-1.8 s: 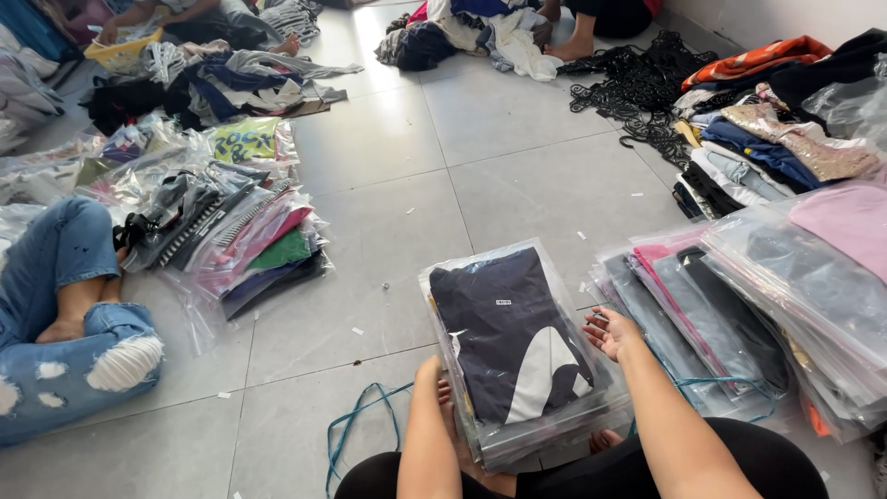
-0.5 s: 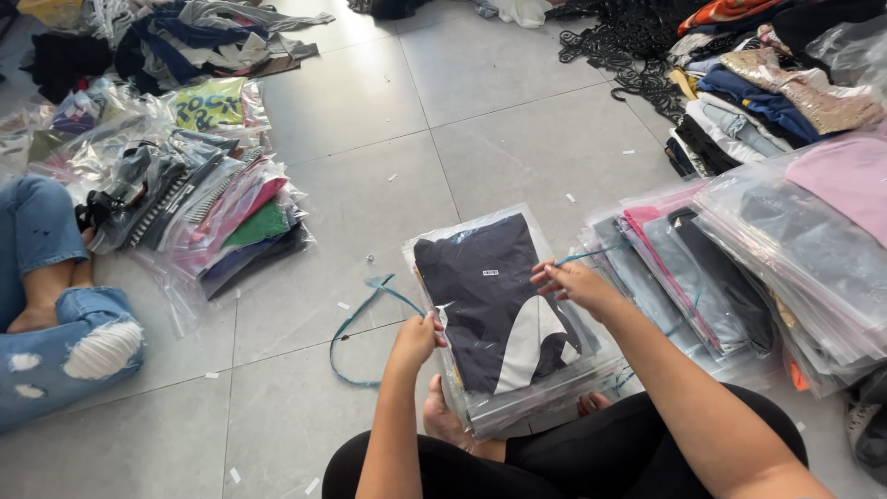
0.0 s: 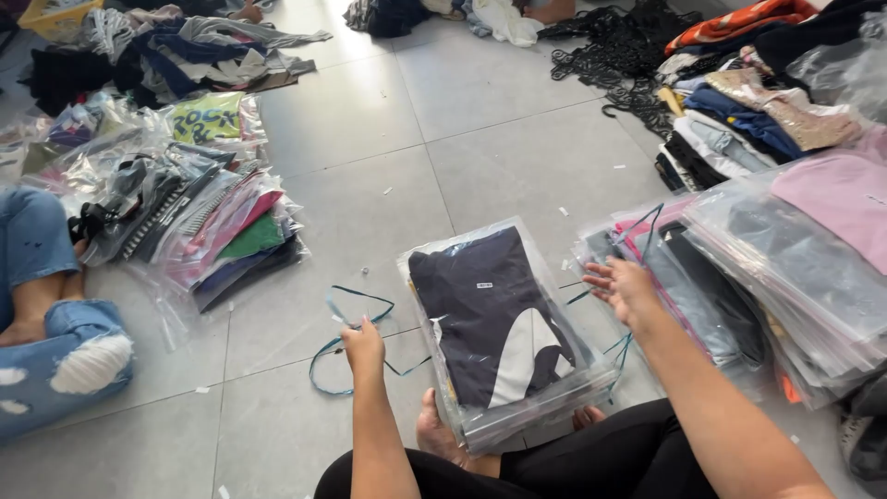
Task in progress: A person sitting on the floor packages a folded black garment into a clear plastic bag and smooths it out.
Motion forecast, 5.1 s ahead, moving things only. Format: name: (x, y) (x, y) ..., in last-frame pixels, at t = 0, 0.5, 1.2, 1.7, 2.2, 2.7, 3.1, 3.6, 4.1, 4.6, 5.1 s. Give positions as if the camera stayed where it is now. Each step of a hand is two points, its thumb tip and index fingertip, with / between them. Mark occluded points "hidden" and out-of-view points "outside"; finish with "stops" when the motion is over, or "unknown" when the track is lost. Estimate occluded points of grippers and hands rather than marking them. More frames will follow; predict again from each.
teal plastic string: (346, 333) (326, 357) stops
left hand: (366, 319)/(357, 330) (463, 327)/(422, 322) (456, 368)/(439, 383) (449, 357)/(435, 375) (459, 373)/(438, 385) (451, 381)/(436, 387) (449, 372)/(446, 381) (458, 359)/(462, 368) (442, 375)/(435, 392) (452, 370)/(446, 387) (460, 371)/(442, 370)
right hand: (606, 260)/(608, 257) (509, 347)/(524, 297) (490, 401)/(486, 351) (490, 421)/(475, 370) (494, 424)/(481, 374) (482, 402)/(477, 365) (486, 428)/(475, 370) (490, 395)/(487, 375) (490, 367)/(490, 372) (487, 381)/(494, 373) (487, 394)/(498, 375)

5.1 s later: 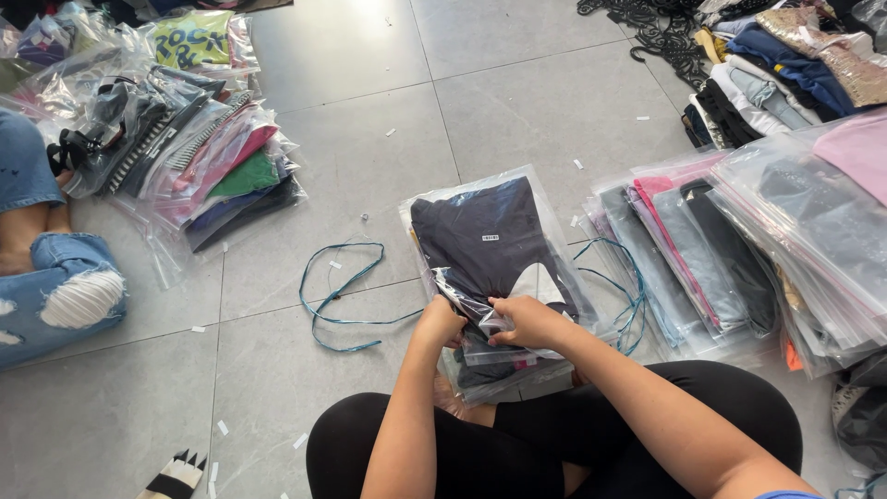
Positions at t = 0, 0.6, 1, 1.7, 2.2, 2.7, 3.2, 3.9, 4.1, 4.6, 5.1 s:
left hand: (466, 317)/(448, 315) (463, 304)/(454, 308) (444, 334)/(439, 327) (444, 322)/(440, 327) (455, 308)/(434, 310) (462, 307)/(450, 310) (465, 297)/(451, 307) (471, 291)/(445, 291) (468, 290)/(446, 291) (441, 297)/(430, 306) (455, 325)/(445, 328)
right hand: (493, 341)/(504, 322) (492, 373)/(493, 318) (497, 337)/(495, 320) (495, 338)/(497, 322) (495, 340)/(499, 324) (497, 339)/(501, 325) (491, 338)/(497, 320) (488, 368)/(496, 319) (491, 351)/(496, 319) (501, 335)/(500, 325) (499, 334)/(501, 326)

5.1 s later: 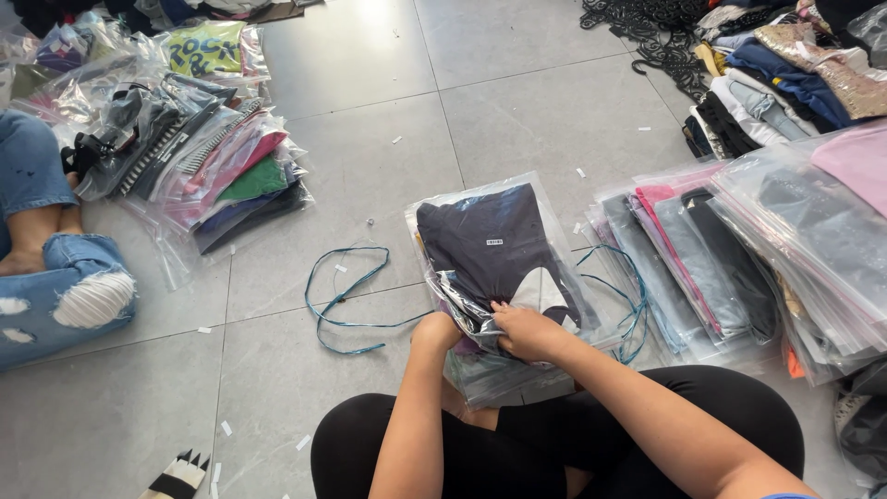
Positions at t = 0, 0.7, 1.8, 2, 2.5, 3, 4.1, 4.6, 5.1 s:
left hand: (458, 328)/(447, 331) (460, 335)/(454, 336) (457, 315)/(446, 321) (454, 316)/(449, 325) (463, 314)/(451, 324) (472, 311)/(447, 310) (460, 308)/(451, 316) stops

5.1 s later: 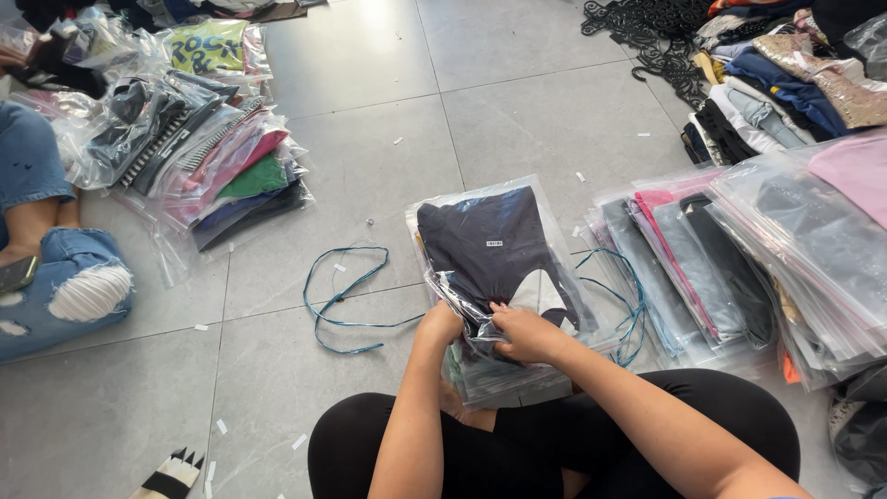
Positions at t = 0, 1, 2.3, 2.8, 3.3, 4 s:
right hand: (497, 344)/(505, 333) (497, 345)/(504, 333) (494, 319)/(507, 329) (493, 346)/(498, 328) (494, 340)/(492, 327) (492, 373)/(496, 329)

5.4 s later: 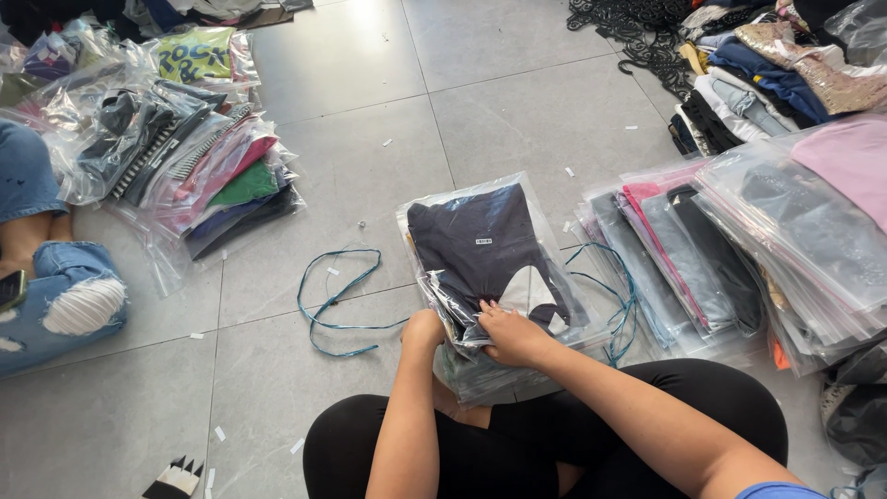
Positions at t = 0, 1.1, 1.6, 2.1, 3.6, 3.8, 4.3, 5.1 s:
left hand: (442, 343)/(438, 334) (445, 320)/(436, 325) (446, 318)/(440, 324) (446, 323)/(442, 329) (448, 323)/(443, 324) (448, 323)/(444, 324) (446, 332)/(444, 327) (452, 325)/(447, 329)

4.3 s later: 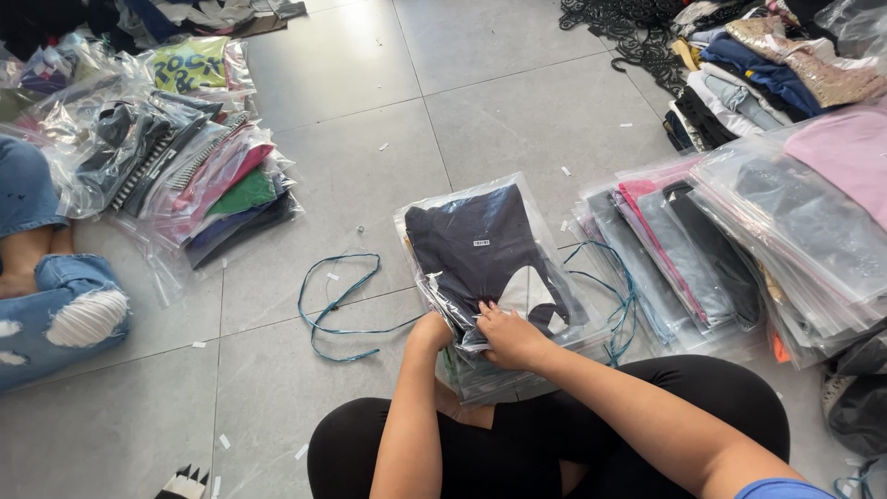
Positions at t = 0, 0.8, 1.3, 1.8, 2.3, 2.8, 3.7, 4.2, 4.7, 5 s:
left hand: (445, 333)/(443, 328) (450, 325)/(446, 330) (443, 326)/(446, 342) (455, 322)/(449, 334) (451, 324)/(455, 333) (454, 322)/(458, 333) (454, 311)/(433, 313) (455, 313)/(448, 324) (444, 332)/(442, 345) (452, 327)/(445, 339)
right hand: (489, 354)/(484, 327) (489, 352)/(483, 324) (488, 348)/(485, 322) (486, 356)/(485, 326) (488, 375)/(484, 325) (482, 369)/(483, 323) (480, 369)/(482, 324) (481, 357)/(479, 325) stops

